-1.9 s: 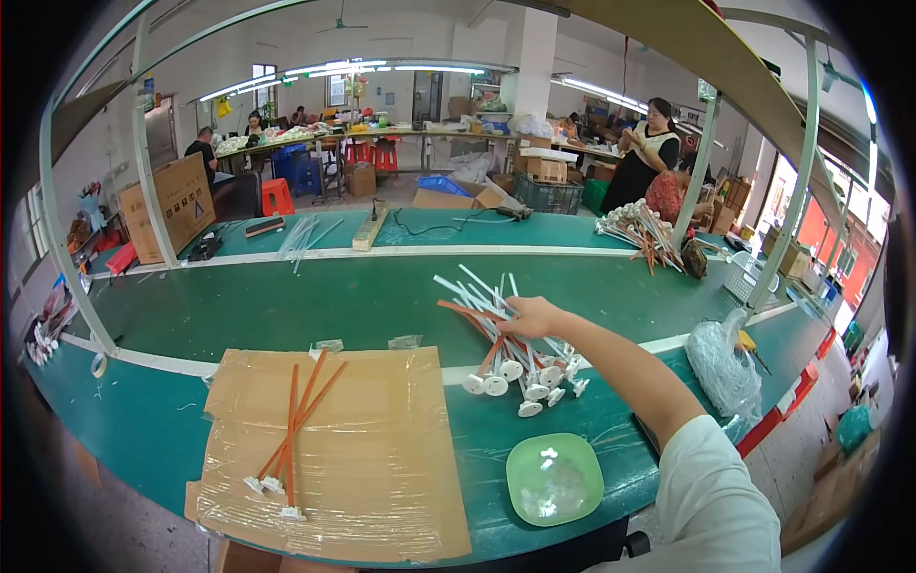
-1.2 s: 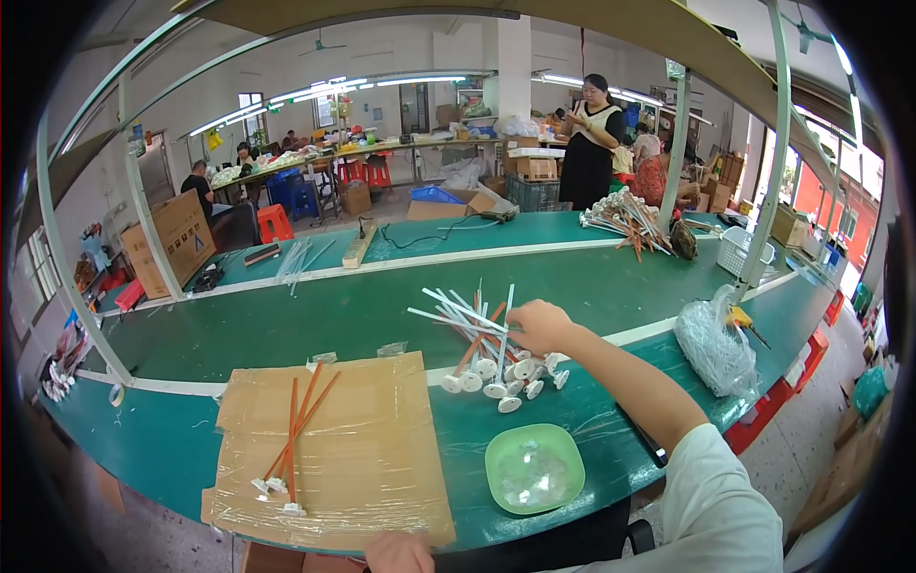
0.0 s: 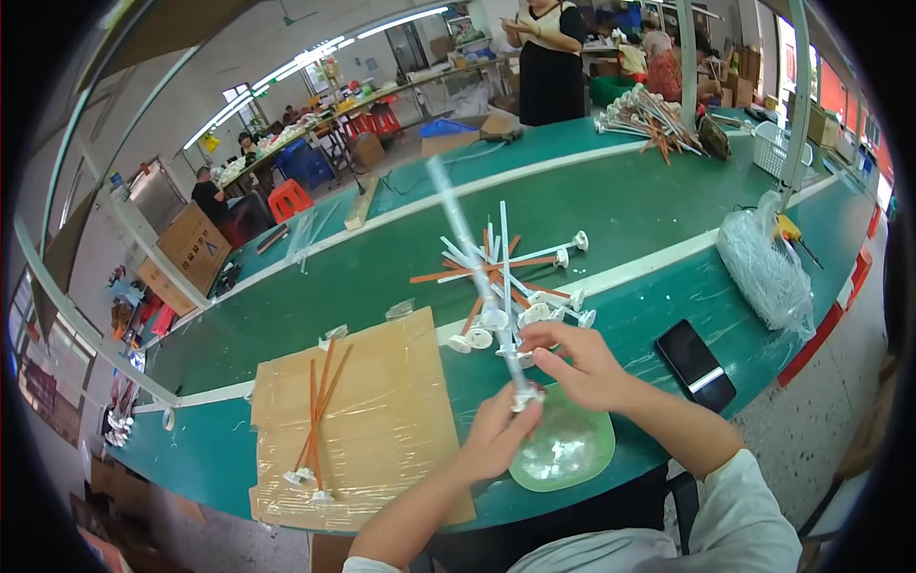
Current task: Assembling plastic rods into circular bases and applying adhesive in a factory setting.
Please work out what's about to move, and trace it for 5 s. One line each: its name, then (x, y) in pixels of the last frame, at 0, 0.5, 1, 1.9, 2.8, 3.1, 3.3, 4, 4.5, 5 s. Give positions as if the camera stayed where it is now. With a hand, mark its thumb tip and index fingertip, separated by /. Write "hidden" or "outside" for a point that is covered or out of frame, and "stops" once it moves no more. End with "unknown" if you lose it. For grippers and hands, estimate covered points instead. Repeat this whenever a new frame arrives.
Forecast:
white LED strip with round base: (482, 286) (453, 320) (467, 320) (425, 325) (416, 350) (419, 369) (419, 373) (412, 369) (403, 372) (401, 377)
left hand: (538, 402)/(541, 393) (510, 421)/(519, 385) (505, 410)/(521, 384) (472, 381)/(481, 361) (467, 389)/(486, 364) (472, 403)/(484, 365) (487, 408)/(490, 368) (511, 412)/(519, 392) (516, 414)/(520, 383) (517, 416)/(519, 382)
right hand: (533, 364)/(524, 350) (529, 420)/(527, 404) (529, 406)/(525, 396) (555, 395)/(548, 381) (529, 422)/(523, 417) (519, 404)/(512, 395) (524, 396)/(519, 389) (528, 391)/(527, 381) (531, 384)/(527, 374) (532, 385)/(528, 377)

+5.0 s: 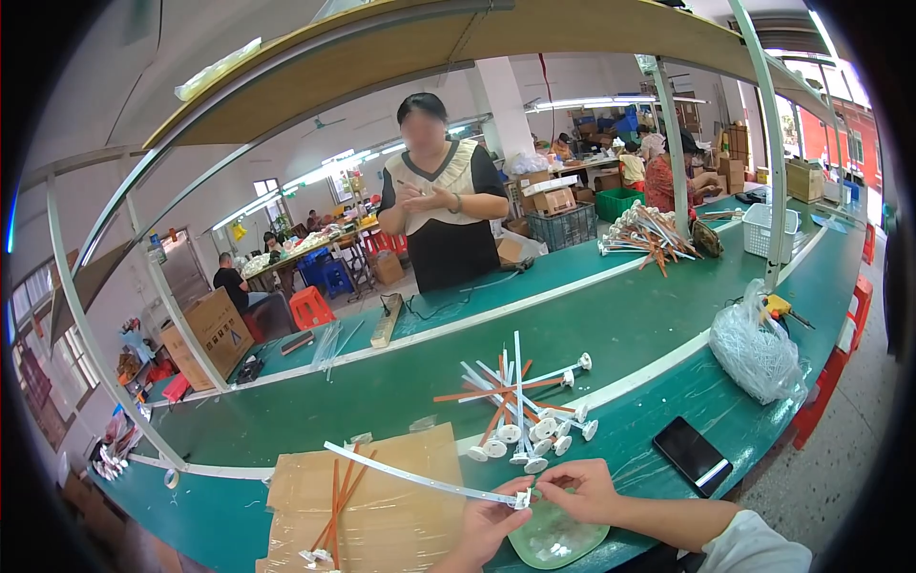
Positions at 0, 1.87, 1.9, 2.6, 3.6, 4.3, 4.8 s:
white LED strip with round base: (425, 481) (443, 506) (444, 503) (460, 502) (451, 498) (441, 473) (445, 462)
left hand: (528, 513)/(530, 485) (525, 525)/(525, 494) (525, 522)/(524, 491) (502, 524)/(507, 490) (511, 523)/(512, 494) (518, 506)/(504, 477) (520, 503)/(511, 481)
right hand: (541, 488)/(538, 482) (542, 512)/(543, 509) (541, 509)/(542, 506) (532, 514)/(534, 507) (531, 516)/(533, 508) (533, 506)/(531, 497) (534, 503)/(533, 495)

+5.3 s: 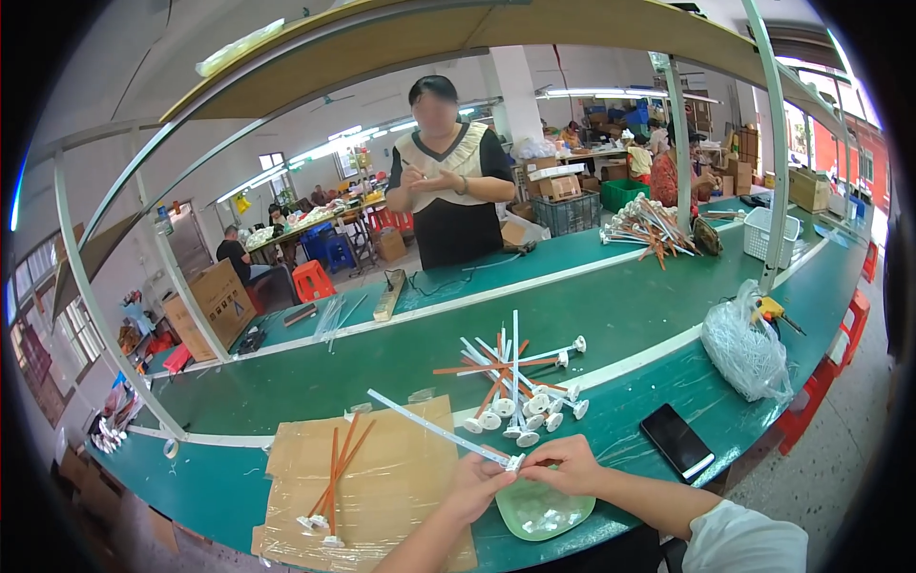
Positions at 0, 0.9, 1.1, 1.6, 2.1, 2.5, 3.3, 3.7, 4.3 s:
white LED strip with round base: (444, 433) (447, 436) (445, 437) (450, 435) (449, 443) (392, 404) (368, 442) (356, 461) (356, 461)
left hand: (513, 475)/(507, 453) (514, 485)/(505, 464) (518, 486)/(509, 465) (511, 462)/(507, 437) (502, 464)/(510, 456) (454, 468)/(447, 460) (354, 521)/(343, 508) (434, 446)/(422, 426) (480, 449)/(472, 436)
right hand: (525, 473)/(524, 466) (528, 479)/(525, 471) (529, 479)/(528, 473) (526, 471)/(523, 464) (524, 478)/(519, 471) (538, 462)/(537, 457) (537, 469)/(534, 466) (554, 404)/(549, 399) (510, 370)/(527, 369)

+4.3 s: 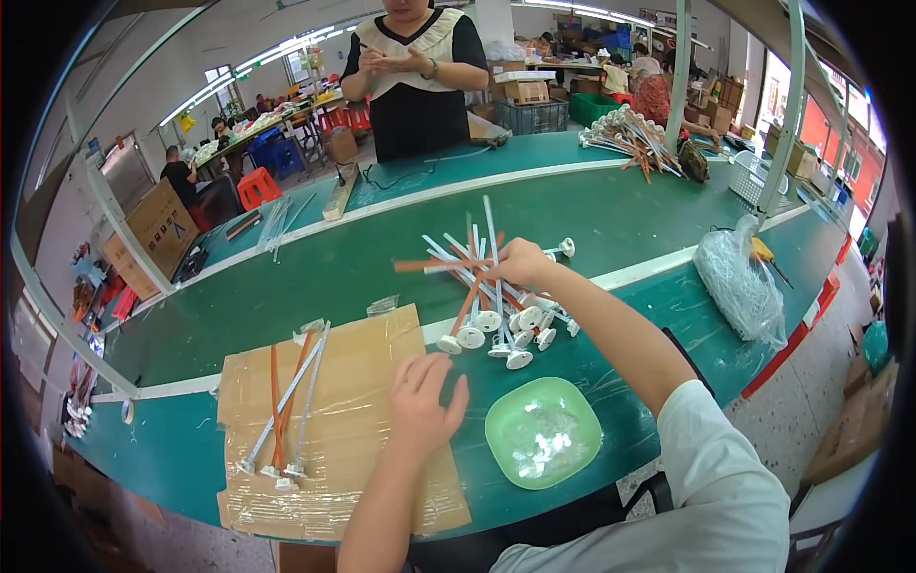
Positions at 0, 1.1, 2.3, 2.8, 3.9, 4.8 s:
white LED strip with round base: (495, 265) (474, 318) (402, 351) (395, 355) (419, 356) (430, 355)
orange-backed LED strip with round base: (465, 264) (545, 320) (525, 349) (493, 302) stops
left hand: (458, 377)/(448, 362) (497, 410)/(485, 365) (462, 384)/(459, 364) (471, 393)/(468, 372) (486, 404)/(473, 384) (484, 406)/(477, 388)
right hand: (483, 274)/(501, 273) (497, 421)/(496, 403) (562, 360)/(541, 357) (541, 387)/(534, 377) (505, 411)/(503, 405) (512, 398)/(509, 392)

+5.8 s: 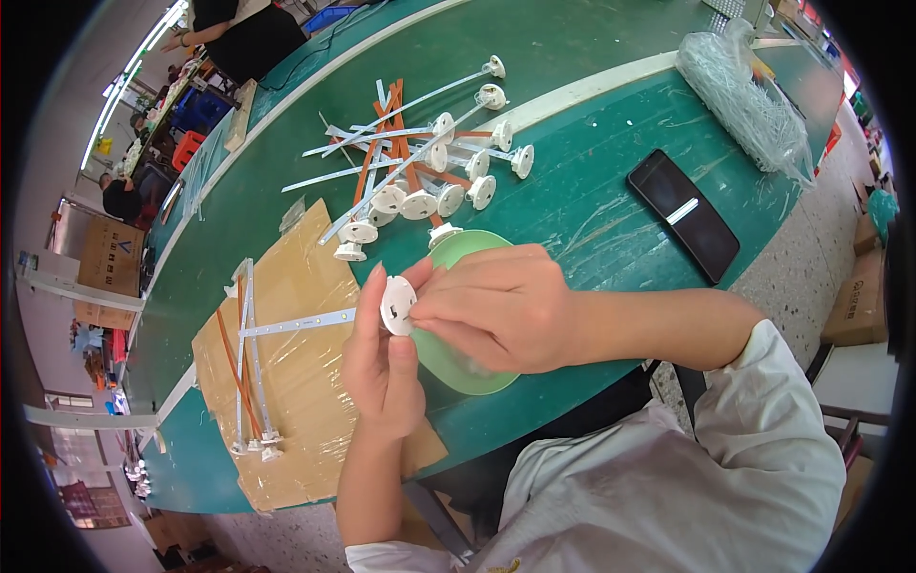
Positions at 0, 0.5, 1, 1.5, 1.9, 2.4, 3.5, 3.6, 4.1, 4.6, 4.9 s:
white LED strip with round base: (321, 321) (328, 310) (322, 309) (311, 246) (262, 293) (262, 364) (269, 353) stops
orange-backed LED strip with round base: (405, 163) (405, 163) (405, 163) (405, 163) (405, 163) (417, 150) (340, 273) (338, 276) (348, 248) (314, 235) (320, 270)
left hand: (400, 337)/(371, 259) (400, 347)/(374, 266) (410, 343)/(395, 273) (378, 326)/(372, 270) (265, 366)/(274, 339) (303, 428)/(287, 399) (444, 318)/(417, 279) (448, 319)/(427, 280) (449, 321)/(428, 289) (440, 309)/(431, 281) (417, 300)/(407, 281)
right hand: (434, 321)/(424, 313) (437, 324)/(432, 319) (443, 326)/(437, 322) (439, 329)/(417, 319) (468, 196)/(469, 194) (475, 116)/(469, 114) (444, 328)/(435, 297) (450, 323)/(446, 306) (450, 326)/(437, 318) (457, 312)/(458, 303) (469, 329)/(465, 311)

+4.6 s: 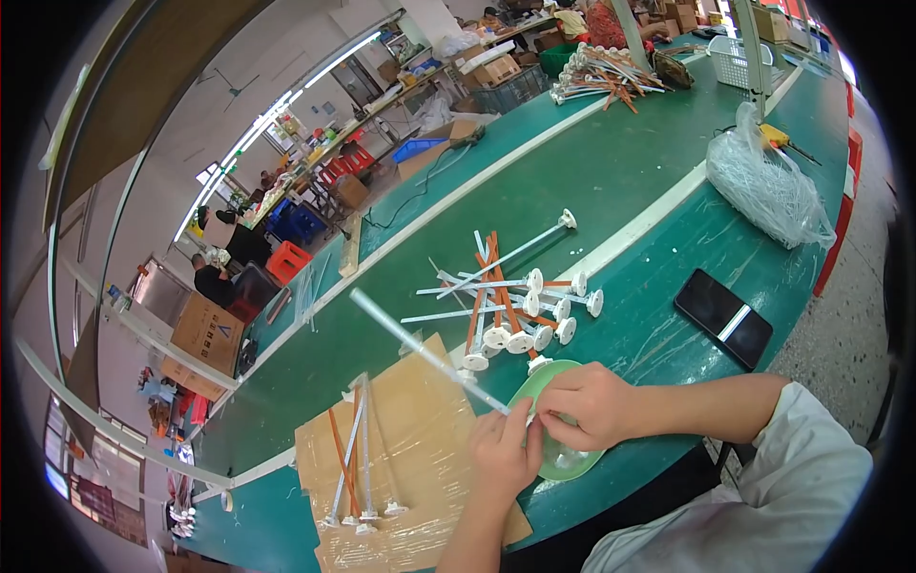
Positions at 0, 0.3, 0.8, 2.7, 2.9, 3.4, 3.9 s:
orange-backed LED strip with round base: (438, 361) (439, 387) (449, 388) (464, 390) stops
left hand: (533, 418)/(527, 397) (515, 412)/(509, 397) (525, 415)/(521, 401) (529, 415)/(514, 404) (527, 416)/(508, 404) (519, 414)/(499, 405) (520, 414)/(503, 407)
right hand: (546, 418)/(547, 411) (555, 432)/(552, 419) (562, 455)/(559, 444) (543, 418)/(545, 411) (542, 419)/(545, 410) (539, 412)/(539, 402) (540, 421)/(534, 411)

